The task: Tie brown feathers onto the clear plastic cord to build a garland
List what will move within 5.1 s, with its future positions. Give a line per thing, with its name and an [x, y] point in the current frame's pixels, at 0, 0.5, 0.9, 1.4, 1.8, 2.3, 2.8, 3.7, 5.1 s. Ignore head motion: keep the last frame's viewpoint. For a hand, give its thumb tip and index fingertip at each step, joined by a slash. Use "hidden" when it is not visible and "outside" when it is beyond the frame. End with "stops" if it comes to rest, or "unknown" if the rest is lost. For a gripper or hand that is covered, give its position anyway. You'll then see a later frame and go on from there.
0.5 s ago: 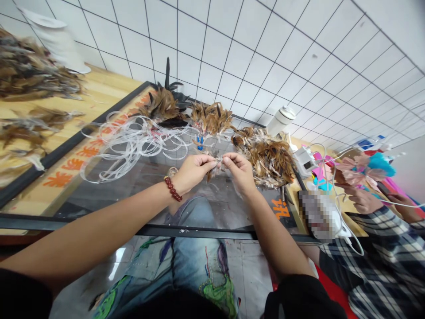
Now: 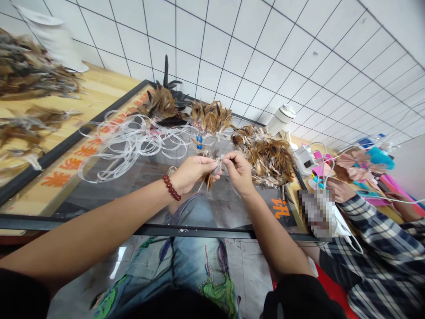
small bunch of brown feathers: [211, 174] [209, 173] [212, 175] [199, 169] [199, 168] [200, 168] [207, 169] [208, 172] [201, 169]
left hand: [223, 165]/[220, 169] [221, 167]/[218, 171] [225, 168]/[223, 172] [209, 154]/[211, 157] [208, 154]/[210, 156] [207, 154]/[209, 155] [218, 157]/[218, 157] [220, 162]/[219, 165] [212, 156]/[214, 161]
right hand: [226, 160]/[224, 163] [223, 161]/[219, 154] [222, 162]/[220, 165] [229, 162]/[229, 163] [233, 172]/[234, 176] [225, 170]/[221, 171] [218, 162]/[219, 166] [221, 160]/[219, 156] [229, 172]/[230, 173]

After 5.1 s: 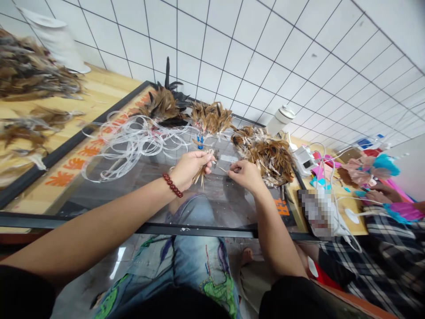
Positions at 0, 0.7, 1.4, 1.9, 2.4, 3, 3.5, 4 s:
left hand: [213, 156]/[214, 161] [212, 157]/[214, 161] [213, 161]/[219, 161] [218, 160]/[215, 165] [210, 158]/[213, 160] [218, 165]/[217, 169] [211, 161]/[214, 164] [212, 160]/[213, 163]
right hand: [229, 172]/[230, 173] [226, 174]/[225, 176] [226, 160]/[227, 164] [223, 159]/[217, 160] [229, 158]/[228, 162] [222, 162]/[219, 166] [238, 159]/[238, 160] [225, 162]/[225, 167]

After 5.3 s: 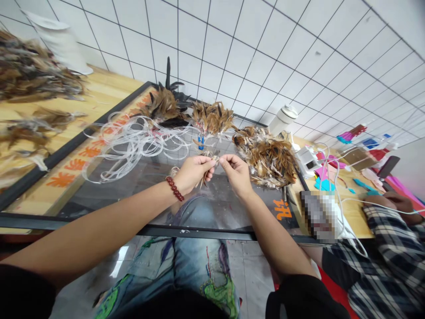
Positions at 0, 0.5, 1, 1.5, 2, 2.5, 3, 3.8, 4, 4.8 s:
small bunch of brown feathers: [205, 172] [207, 176] [193, 162] [192, 163] [194, 164] [209, 172] [200, 168] [206, 173] [205, 172] [207, 170]
single dark brown feather: hidden hidden hidden [223, 159] [221, 165] [217, 166] hidden hidden hidden hidden
left hand: [218, 163]/[214, 170] [224, 167]/[220, 173] [199, 144]/[200, 148] [197, 144]/[199, 147] [203, 146]/[203, 151] [219, 166]/[217, 174] [210, 155]/[211, 161] [213, 158]/[215, 164] [213, 160]/[214, 166] [217, 162]/[214, 170]
right hand: [221, 160]/[219, 162] [221, 163]/[218, 164] [217, 163]/[218, 159] [225, 164]/[224, 158] [228, 163]/[230, 166] [221, 166]/[221, 169] [233, 163]/[228, 160] [218, 161]/[218, 163] [218, 160]/[217, 163] [219, 159]/[217, 160]

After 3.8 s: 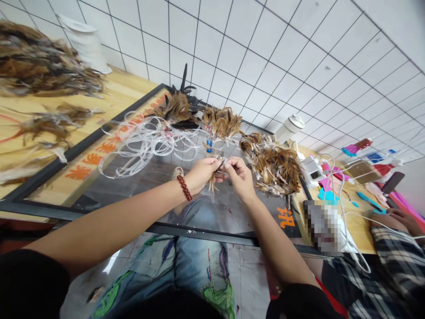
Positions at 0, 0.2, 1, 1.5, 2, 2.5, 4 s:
small bunch of brown feathers: [214, 175] [213, 174] [215, 172] [203, 164] [212, 161] [219, 170] [201, 157]
left hand: [222, 161]/[223, 167] [222, 163]/[222, 169] [225, 166]/[222, 173] [207, 147]/[209, 151] [220, 156]/[220, 162] [225, 166]/[220, 176] [204, 142]/[208, 146]
right hand: [227, 164]/[226, 167] [227, 164]/[225, 166] [227, 163]/[225, 163] [227, 164]/[225, 166] [227, 174]/[225, 177] [231, 166]/[228, 169] [208, 159]/[212, 164]

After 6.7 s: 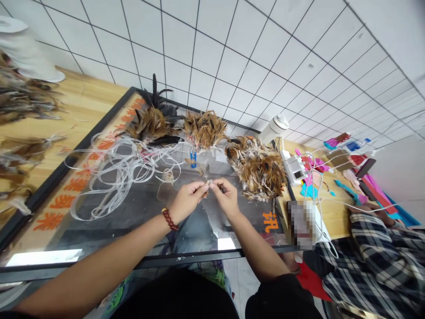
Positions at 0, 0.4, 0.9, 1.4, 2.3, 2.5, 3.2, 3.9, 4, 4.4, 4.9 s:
small bunch of brown feathers: [205, 189] [205, 190] [205, 197] [200, 199] [201, 201] [199, 202] [202, 202] [200, 198] [200, 198] [199, 188] [200, 187]
left hand: [211, 186]/[209, 195] [211, 188]/[207, 197] [212, 189]/[210, 198] [213, 190]/[211, 198] [213, 193]/[211, 198] [212, 193]/[210, 198] [216, 193]/[209, 204] [210, 185]/[208, 191] [210, 185]/[207, 190] [204, 180]/[204, 184] [203, 185]/[202, 191]
right hand: [211, 185]/[211, 187] [212, 187]/[211, 189] [214, 189]/[210, 190] [213, 189]/[209, 185] [213, 189]/[209, 186] [213, 191]/[208, 186] [212, 190]/[211, 193] [205, 164]/[203, 164] [208, 164]/[205, 165] [207, 186]/[204, 186] [208, 184]/[204, 185]

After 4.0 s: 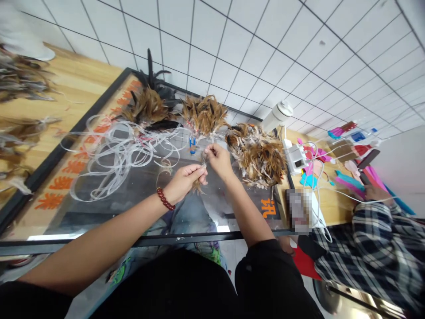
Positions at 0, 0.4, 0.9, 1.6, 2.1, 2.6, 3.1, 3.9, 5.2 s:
small bunch of brown feathers: [198, 183] [197, 174] [198, 172] [192, 177] [194, 180] [193, 183] [185, 174] [189, 173] [189, 168]
left hand: [207, 170]/[205, 176] [202, 166]/[202, 170] [201, 170]/[200, 176] [202, 163]/[199, 169] [207, 171]/[201, 180] [208, 176]/[205, 182] [196, 159]/[195, 163] [200, 161]/[199, 166] [194, 158]/[196, 162]
right hand: [206, 151]/[204, 152] [205, 172]/[202, 172] [206, 169]/[203, 170] [207, 176]/[207, 178] [207, 170]/[205, 172] [207, 171]/[205, 173] [204, 164]/[205, 164] [211, 164]/[209, 163] [216, 165]/[212, 166]

